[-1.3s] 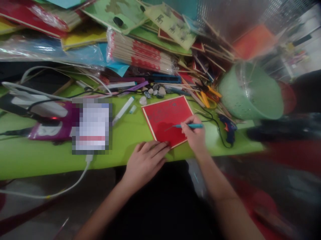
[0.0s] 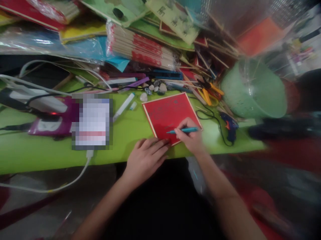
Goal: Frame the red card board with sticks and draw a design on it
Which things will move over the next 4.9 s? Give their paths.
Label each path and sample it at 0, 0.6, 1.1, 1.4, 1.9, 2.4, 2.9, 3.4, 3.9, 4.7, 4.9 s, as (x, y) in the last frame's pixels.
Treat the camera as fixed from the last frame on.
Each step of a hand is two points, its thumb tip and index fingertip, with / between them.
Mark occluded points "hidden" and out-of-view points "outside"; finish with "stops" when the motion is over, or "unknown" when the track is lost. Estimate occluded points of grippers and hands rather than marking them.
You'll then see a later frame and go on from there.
teal marker pen: (183, 131) (189, 127) (195, 125) (193, 123) (190, 124) (191, 124) (183, 129) (181, 130) (186, 127) (192, 125) (195, 124)
right hand: (175, 129)/(179, 131) (183, 124)/(187, 127) (188, 120)/(191, 124) (186, 120)/(190, 123) (183, 120)/(187, 123) (184, 124)/(185, 122) (176, 129)/(178, 128) (173, 130)/(176, 129) (179, 126)/(182, 127) (185, 123)/(187, 124) (187, 124)/(190, 124)

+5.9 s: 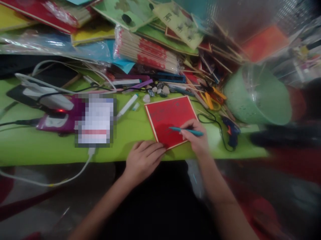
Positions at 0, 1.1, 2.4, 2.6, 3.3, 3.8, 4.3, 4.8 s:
teal marker pen: (187, 131) (182, 133) (183, 135) (185, 134) (193, 127) stops
right hand: (181, 130)/(182, 129) (175, 132)/(179, 132) (178, 134)/(181, 135) (179, 133)/(182, 134) (189, 125)/(191, 127) stops

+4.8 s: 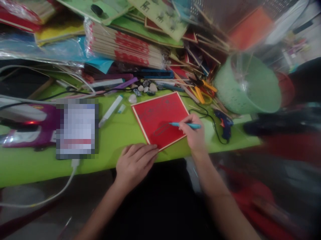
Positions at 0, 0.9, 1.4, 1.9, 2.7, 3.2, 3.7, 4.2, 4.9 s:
teal marker pen: (186, 125) (180, 125) (177, 127) (175, 127) (171, 127) (168, 125) (170, 123) (175, 122) (180, 123)
right hand: (180, 123)/(183, 125) (173, 125)/(175, 123) (170, 126)/(173, 127) (168, 127)/(171, 127) (164, 128)/(167, 128) (162, 127)/(165, 126) (164, 124)/(167, 123) (169, 121)/(172, 122) (174, 121)/(177, 124)

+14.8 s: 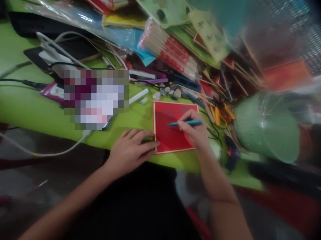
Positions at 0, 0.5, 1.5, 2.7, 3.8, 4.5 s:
teal marker pen: (186, 123) (180, 125) (179, 126) (173, 125) (180, 127) (175, 128)
right hand: (179, 121)/(182, 124) (173, 124)/(177, 126) (170, 125)/(174, 127) (164, 125)/(168, 126) (172, 126)/(176, 129) (167, 127)/(172, 129)

